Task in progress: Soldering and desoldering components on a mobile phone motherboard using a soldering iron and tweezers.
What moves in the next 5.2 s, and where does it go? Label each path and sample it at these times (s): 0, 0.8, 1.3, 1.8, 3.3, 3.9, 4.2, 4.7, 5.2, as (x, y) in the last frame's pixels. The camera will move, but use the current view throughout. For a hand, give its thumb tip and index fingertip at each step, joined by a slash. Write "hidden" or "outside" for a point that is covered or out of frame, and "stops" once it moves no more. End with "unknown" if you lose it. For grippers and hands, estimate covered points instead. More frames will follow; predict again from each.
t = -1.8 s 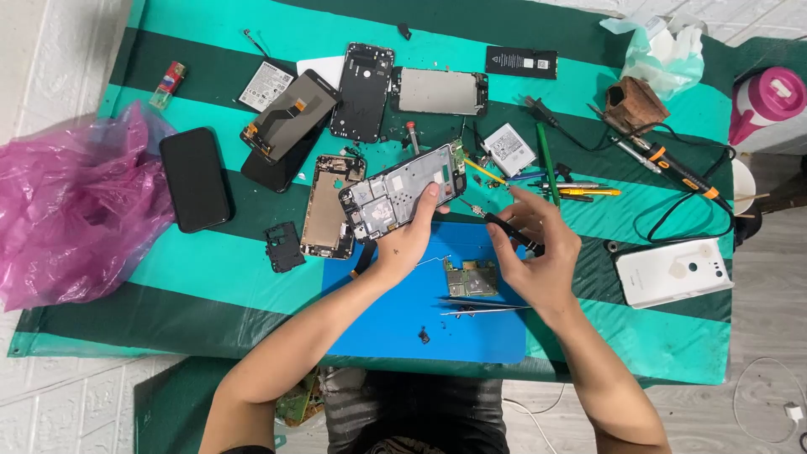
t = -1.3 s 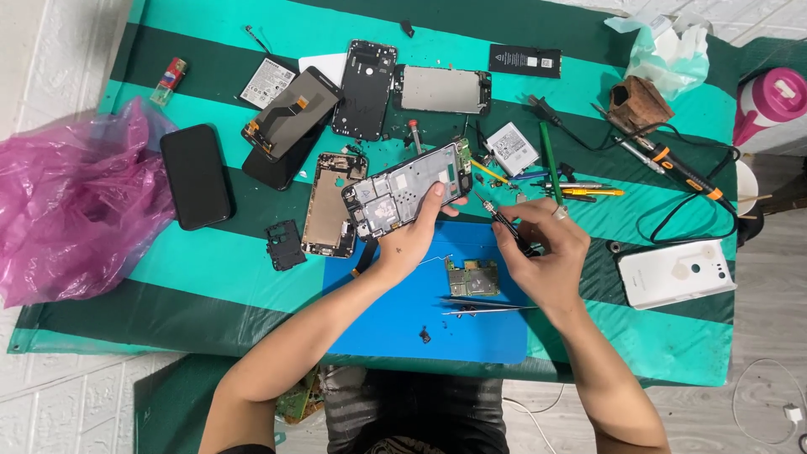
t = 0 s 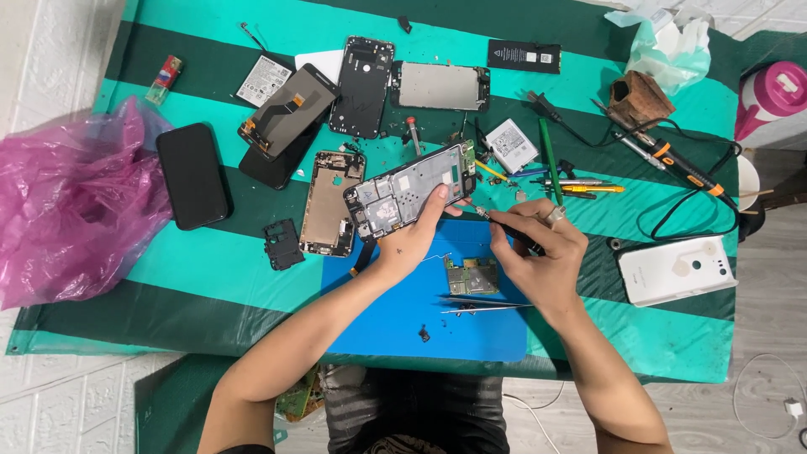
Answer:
grey phone midframe with flex cable: (409, 190) (416, 201) (424, 208) (410, 195) (440, 227) (448, 226) (440, 219) (429, 211) (398, 175)
left hand: (438, 182)/(451, 192) (456, 191)/(463, 199) (461, 196)/(453, 199) (446, 189)/(454, 189) (477, 217)/(476, 200) (485, 224)/(469, 230) (460, 217)/(461, 210) (478, 224)/(466, 201) (438, 177)/(448, 185)
right hand: (499, 216)/(489, 214) (497, 218)/(489, 211) (489, 226)/(513, 184) (498, 223)/(508, 192) (486, 218)/(482, 225) (495, 223)/(488, 228) (492, 225)/(487, 228) (493, 225)/(490, 220) (509, 208)/(487, 207)

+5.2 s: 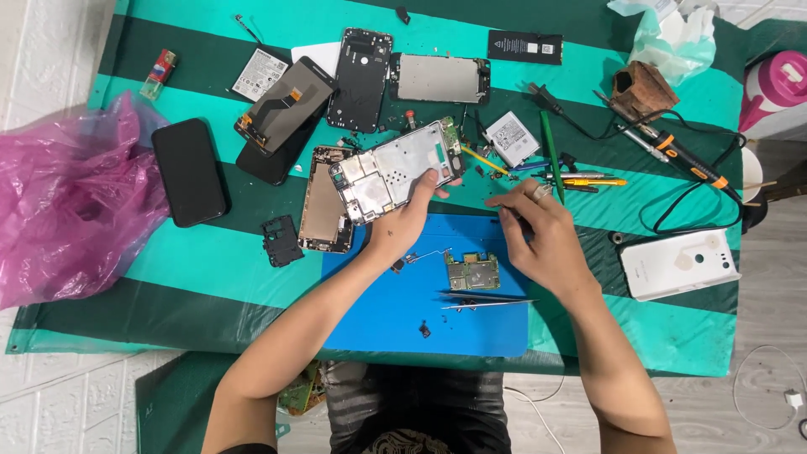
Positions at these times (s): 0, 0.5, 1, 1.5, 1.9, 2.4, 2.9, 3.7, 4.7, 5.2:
grey phone midframe with flex cable: (397, 170) (405, 172) (411, 172) (413, 177) (413, 181) (412, 182) (412, 183) (432, 219) (422, 207) (422, 207)
left hand: (438, 172)/(448, 180) (456, 182)/(469, 216) (466, 195)/(469, 204) (462, 199)/(464, 213) (461, 202)/(462, 225) (453, 214)/(455, 226) (461, 203)/(463, 213) (468, 193)/(470, 188) (482, 207)/(475, 192) (467, 212)/(463, 197)
right hand: (510, 203)/(487, 202) (517, 204)/(508, 179) (497, 211)/(504, 198) (496, 206)/(494, 199) (494, 207)/(492, 200) (494, 209)/(492, 202) (496, 208)/(492, 201) (499, 207)/(494, 195) (502, 208)/(496, 209) (503, 209)/(498, 209)

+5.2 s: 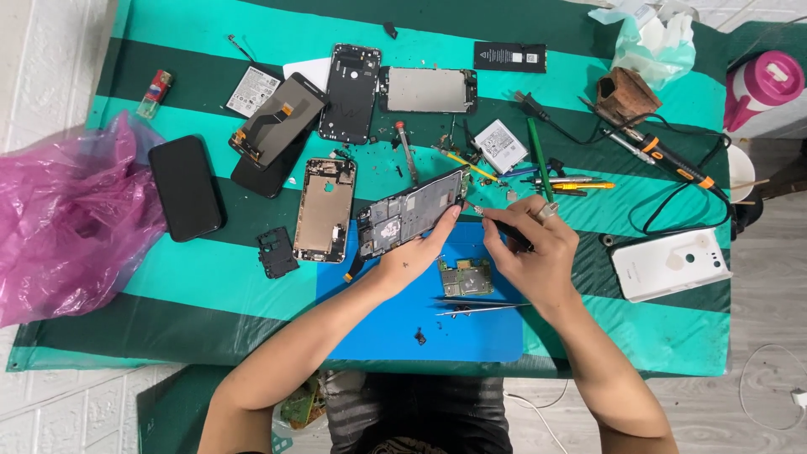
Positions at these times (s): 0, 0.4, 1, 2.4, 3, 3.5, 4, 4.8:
black precision screwdriver: (501, 226) (501, 225) (501, 222) (499, 217) (498, 209) stops
left hand: (456, 219)/(452, 204) (435, 216)/(436, 202) (452, 218)/(450, 209) (426, 233)/(429, 201) (455, 228)/(450, 189) (467, 196)/(443, 175) (456, 211)/(434, 185) (453, 195)/(434, 179)
right hand: (490, 215)/(484, 215) (490, 216)/(484, 216) (490, 213)/(486, 206) (493, 209)/(494, 208) (496, 209)/(509, 174) (498, 201)/(496, 183) (501, 203)/(510, 164) (496, 201)/(500, 172)

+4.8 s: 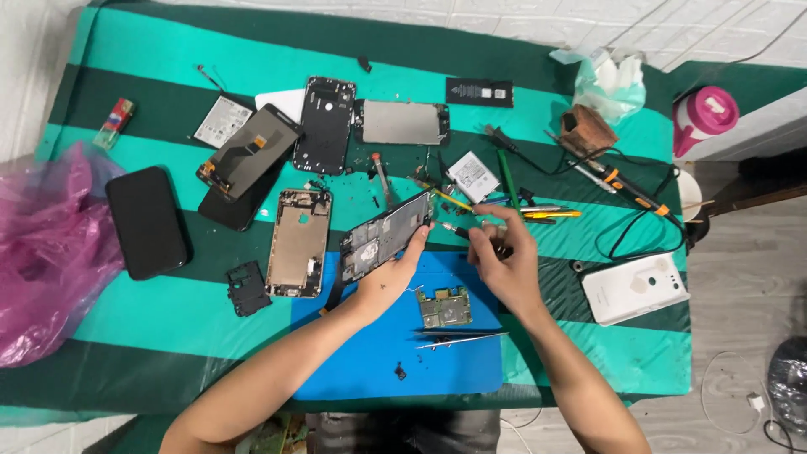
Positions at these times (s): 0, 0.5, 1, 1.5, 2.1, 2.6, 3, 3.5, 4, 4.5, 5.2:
grey phone midframe with flex cable: (386, 237) (388, 240) (385, 237) (383, 238) (381, 213) (391, 230) (396, 245) (400, 247) (402, 255) (391, 223) (369, 201)
black precision screwdriver: (475, 238) (475, 239) (476, 238) (475, 240) (475, 255) (473, 256) (472, 257) (472, 254) (473, 258) (478, 259) (490, 234)
left hand: (431, 231)/(411, 214) (430, 224)/(410, 210) (440, 222)/(421, 204) (437, 221)/(418, 205) (411, 247)/(413, 227) (408, 249)/(412, 245) (412, 249)/(415, 254) (414, 253)/(419, 254) (415, 254)/(434, 254) (414, 241)/(418, 238) (422, 223)/(417, 203)
right hand: (473, 234)/(476, 207) (474, 238)/(485, 200) (483, 230)/(499, 194) (481, 233)/(497, 196) (474, 251)/(459, 245) (465, 249)/(445, 253) (467, 252)/(445, 257) (467, 253)/(447, 256) (470, 258)/(448, 260) (472, 259)/(453, 261) (471, 236)/(473, 219)

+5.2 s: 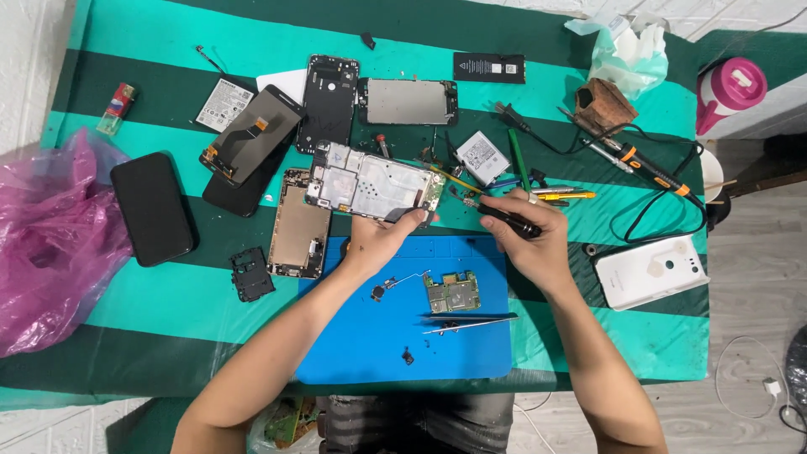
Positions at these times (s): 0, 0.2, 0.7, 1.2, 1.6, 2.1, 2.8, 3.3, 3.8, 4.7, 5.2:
left hand: (428, 206)/(423, 186) (436, 208)/(429, 208) (439, 203)/(442, 211) (439, 209)/(448, 212) (435, 211)/(445, 212) (431, 213)/(442, 211) (429, 213)/(440, 211) (435, 212)/(446, 209) (435, 212)/(445, 207) (434, 212)/(444, 208) (428, 208)/(437, 202)

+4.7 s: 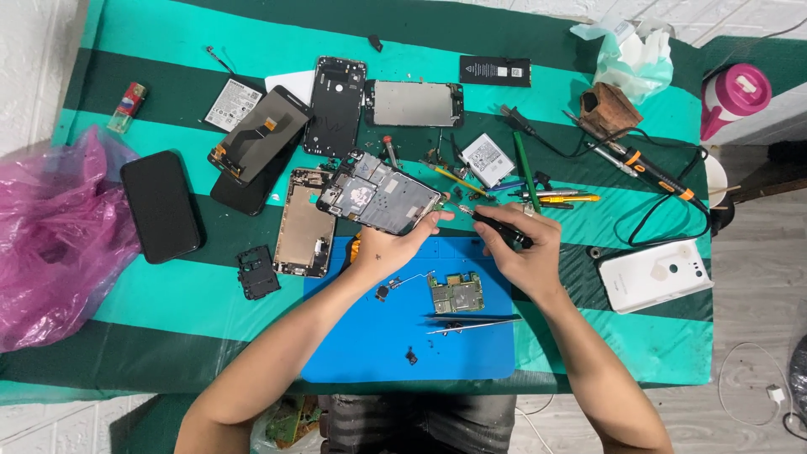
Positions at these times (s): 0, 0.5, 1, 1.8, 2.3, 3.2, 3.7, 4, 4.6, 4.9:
grey phone midframe with flex cable: (381, 195) (384, 199) (403, 226) (403, 231) stops
left hand: (439, 212)/(449, 208) (433, 208)/(442, 202) (444, 221)/(442, 213) (444, 218)/(445, 216) (440, 217)/(446, 215) (446, 210)/(451, 209) (442, 205)/(448, 205) (451, 223)/(443, 226) (444, 212)/(433, 217) (447, 213)/(433, 228)
right hand: (475, 221)/(474, 209) (475, 221)/(473, 209) (496, 215)/(484, 200) (492, 217)/(500, 192) (486, 225)/(503, 192) (491, 222)/(499, 188) (490, 220)/(493, 186) (494, 220)/(493, 187) (484, 229)/(500, 182) (482, 231)/(510, 177)

